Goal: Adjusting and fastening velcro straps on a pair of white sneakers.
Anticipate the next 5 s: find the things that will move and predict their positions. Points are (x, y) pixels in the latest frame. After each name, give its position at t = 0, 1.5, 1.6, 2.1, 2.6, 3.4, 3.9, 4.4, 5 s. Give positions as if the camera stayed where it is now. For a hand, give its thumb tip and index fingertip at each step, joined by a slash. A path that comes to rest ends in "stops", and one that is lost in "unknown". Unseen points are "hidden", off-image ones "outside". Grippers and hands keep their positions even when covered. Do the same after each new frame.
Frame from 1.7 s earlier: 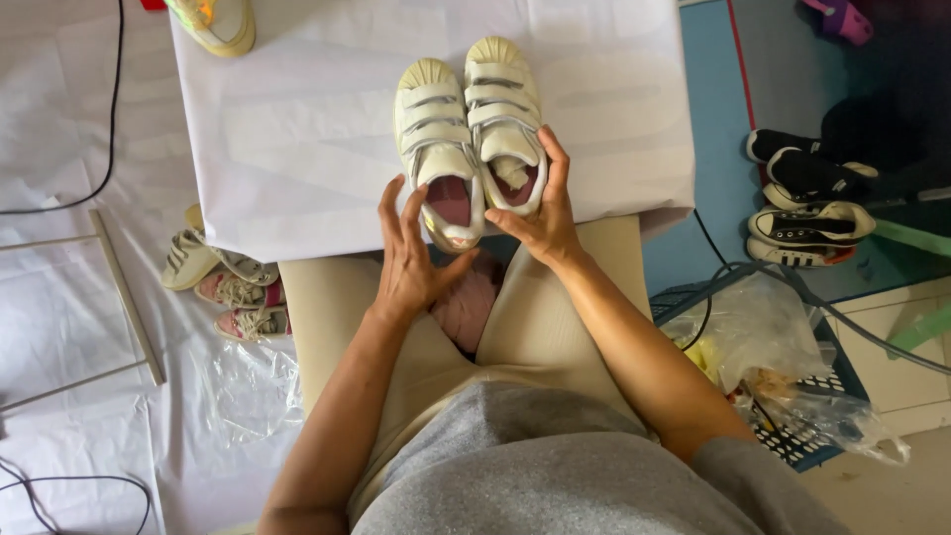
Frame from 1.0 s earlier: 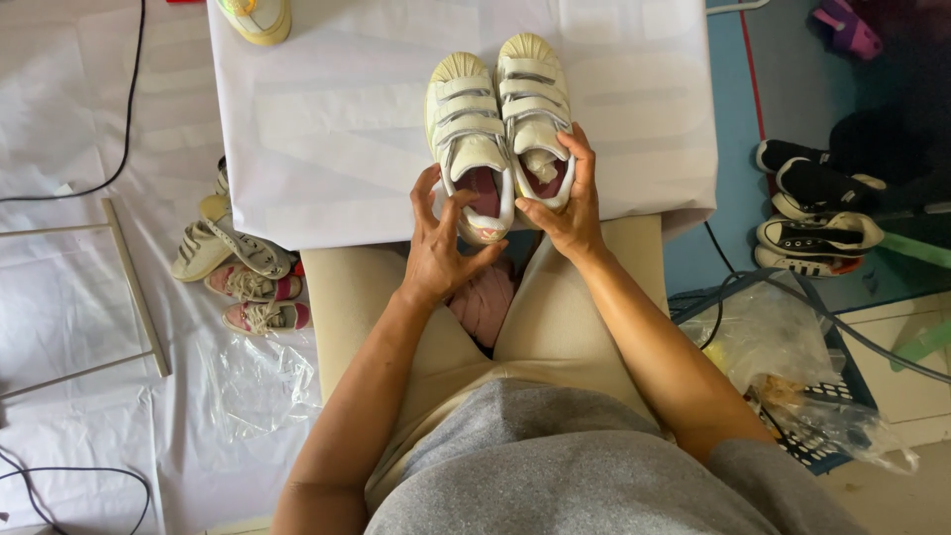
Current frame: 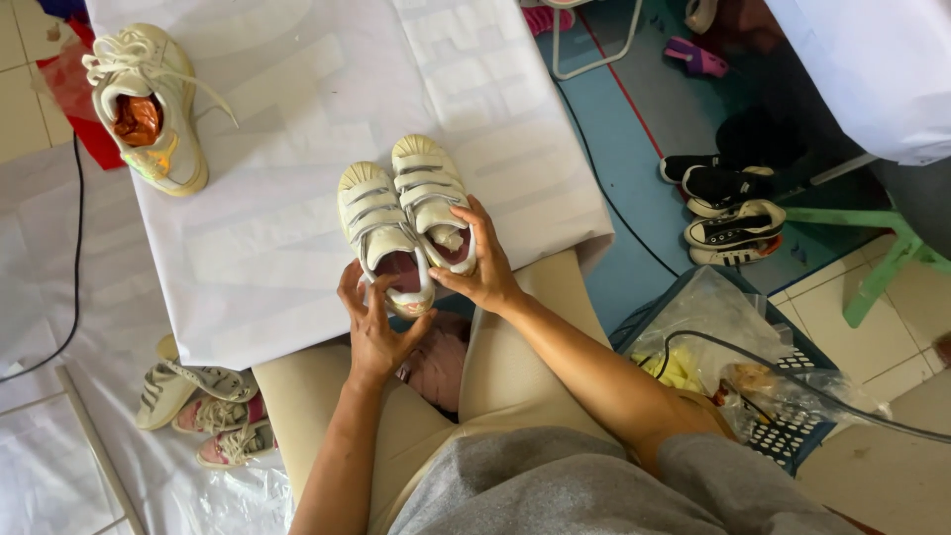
right hand: (429, 275)/(452, 207) (433, 277)/(466, 207) stops

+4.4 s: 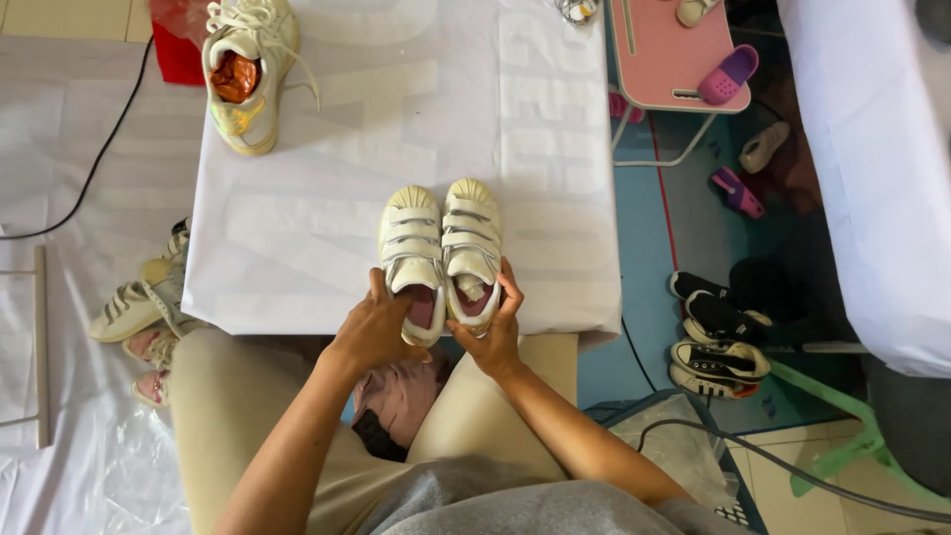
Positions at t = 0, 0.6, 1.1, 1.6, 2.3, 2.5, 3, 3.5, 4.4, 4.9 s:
white velcro sneaker: (413, 263) (414, 260) (414, 261) (415, 259) (414, 259) (414, 257) (434, 253) (473, 236) (433, 236) (435, 240)
white velcro sneaker: (473, 254) (474, 254) (474, 254) (476, 249) (477, 247) (477, 246) (495, 241) (533, 234) (514, 231) (492, 215)
left hand: (428, 362)/(409, 312) (428, 361)/(405, 317) (427, 362)/(409, 319) (426, 359)/(409, 315) (427, 357)/(408, 314) (428, 356)/(406, 317) (449, 349)/(421, 306) (479, 327)/(467, 281) (408, 279)/(409, 230) (413, 284)/(397, 234)
right hand: (446, 321)/(498, 275) (445, 323)/(503, 275) (445, 323)/(500, 275) (446, 322)/(504, 273) (451, 317)/(504, 270) (449, 318)/(500, 272) (479, 304)/(500, 302) (509, 299)/(532, 291) (495, 299)/(512, 281) (464, 251)/(487, 231)

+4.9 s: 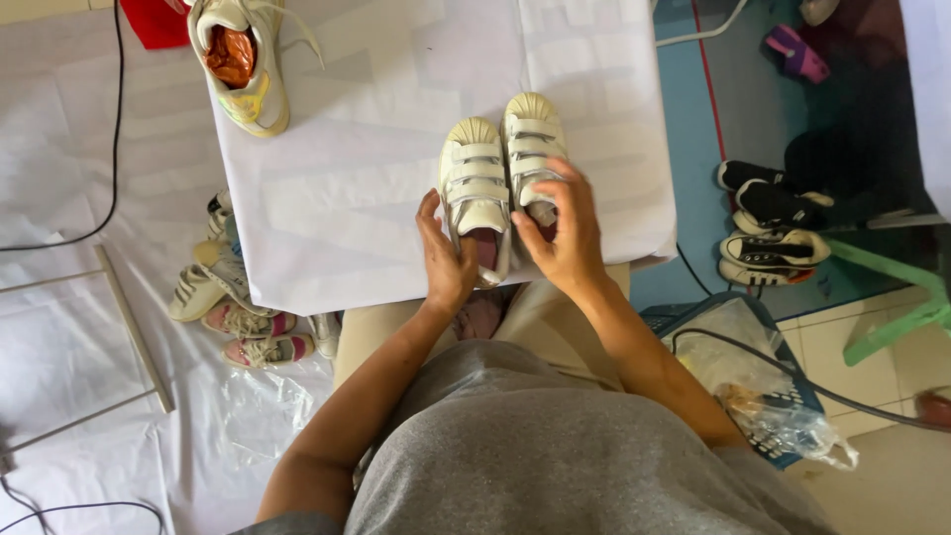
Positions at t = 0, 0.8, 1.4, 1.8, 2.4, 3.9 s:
white velcro sneaker: (477, 198) (470, 194) (468, 200) (469, 207) (469, 206) (455, 198)
left hand: (463, 246)/(438, 199) (478, 249)/(441, 203) (466, 251)/(444, 205) (462, 260)/(446, 209) (486, 221)/(479, 199) (436, 207)/(424, 202)
right hand: (515, 214)/(536, 189) (441, 206)/(453, 198) (460, 199)/(465, 180) (556, 157)/(541, 160) (553, 160)/(541, 168) (492, 212)/(503, 160)

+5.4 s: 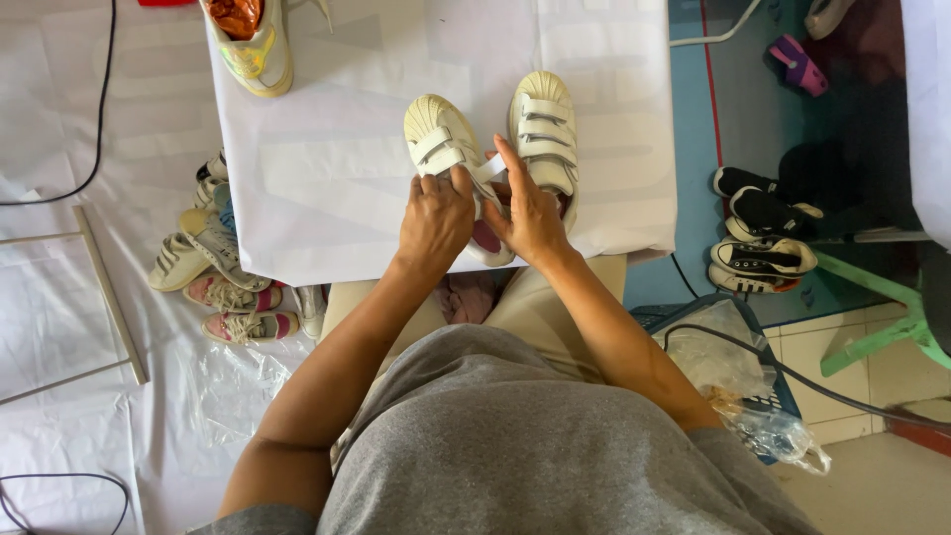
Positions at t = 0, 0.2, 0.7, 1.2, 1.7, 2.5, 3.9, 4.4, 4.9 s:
white velcro sneaker: (456, 178) (452, 179) (460, 175) (461, 176) (456, 181) (462, 190) (469, 194) stops
left hand: (455, 192)/(451, 179) (449, 198)/(448, 185) (447, 202)/(442, 186) (431, 195)/(429, 183) (369, 200)/(419, 215) (487, 234)/(437, 183) (462, 235)/(437, 173) (459, 233)/(437, 167) (460, 236)/(439, 165)
right hand: (487, 201)/(496, 137) (486, 201)/(496, 140) (496, 191)/(496, 143) (498, 188)/(490, 163) (492, 192)/(484, 166) (432, 185)/(432, 162) (442, 186)/(452, 166) (439, 170)/(454, 174) (496, 136)/(487, 140)

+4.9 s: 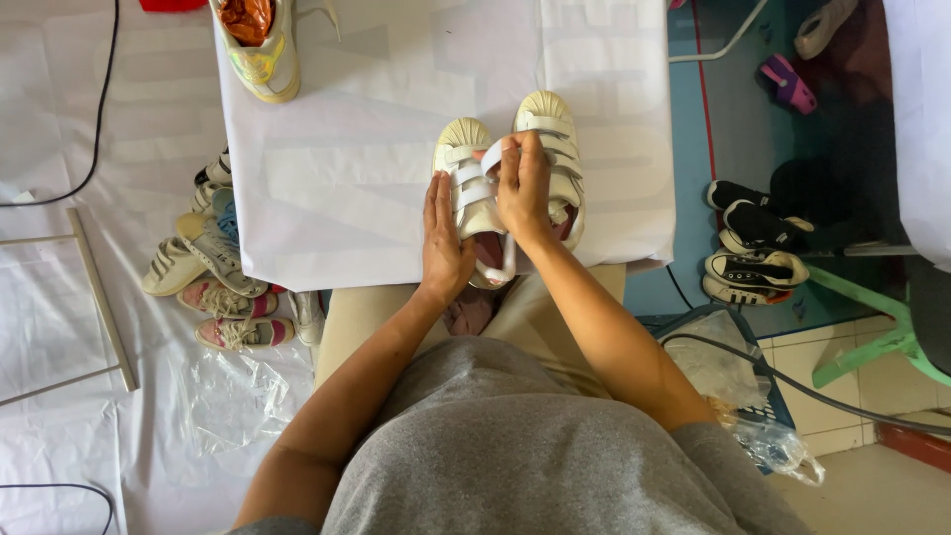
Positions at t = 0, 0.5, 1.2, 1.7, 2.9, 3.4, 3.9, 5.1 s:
white velcro sneaker: (474, 201) (475, 202) (473, 203) (468, 229) stops
left hand: (463, 242)/(444, 172) (464, 240)/(445, 176) (464, 241)/(445, 176) (468, 264)/(445, 205) (448, 203)/(436, 200) (466, 190)/(441, 194) (432, 207)/(438, 217) (440, 201)/(446, 214)
right hand: (502, 144)/(493, 148) (456, 186)/(463, 162) (488, 154)/(486, 151) (504, 162)/(496, 166) (471, 194)/(496, 154) (469, 196)/(479, 176) (470, 197)/(475, 175) (470, 196)/(468, 190)

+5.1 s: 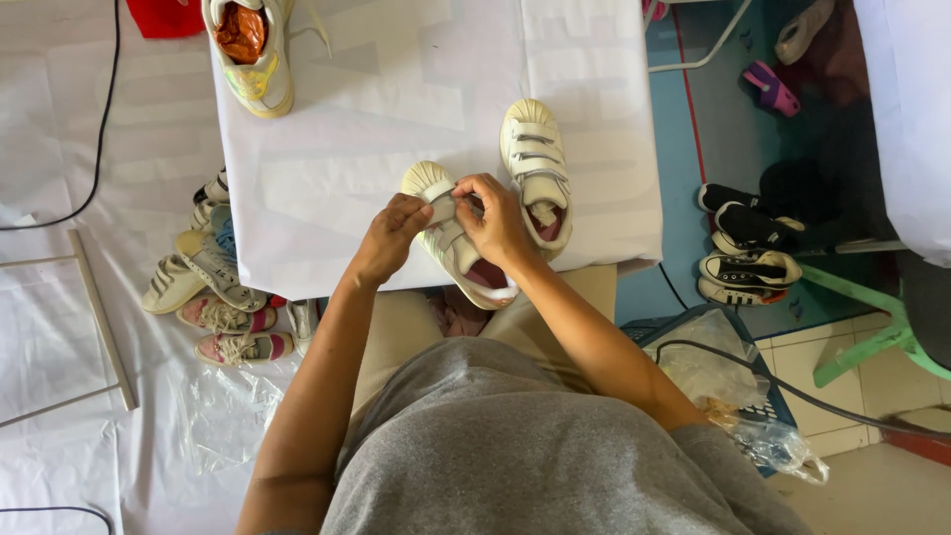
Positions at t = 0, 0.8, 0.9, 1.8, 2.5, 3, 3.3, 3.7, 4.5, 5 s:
left hand: (430, 207)/(437, 219) (472, 253)/(458, 219) (471, 249)/(466, 217) (460, 224)/(455, 209) (410, 232)/(405, 235) (414, 242)/(413, 245) (411, 242)/(412, 243) (412, 243)/(414, 242) (418, 242)/(415, 240) (423, 244)/(422, 242)
right hand: (459, 201)/(457, 195) (457, 198)/(458, 196) (466, 200)/(464, 197) (484, 231)/(488, 224) (463, 226)/(465, 212) (419, 214)/(432, 201) (417, 214)/(436, 204) (417, 211)/(442, 203) (420, 214)/(432, 193) (441, 190)/(448, 188)

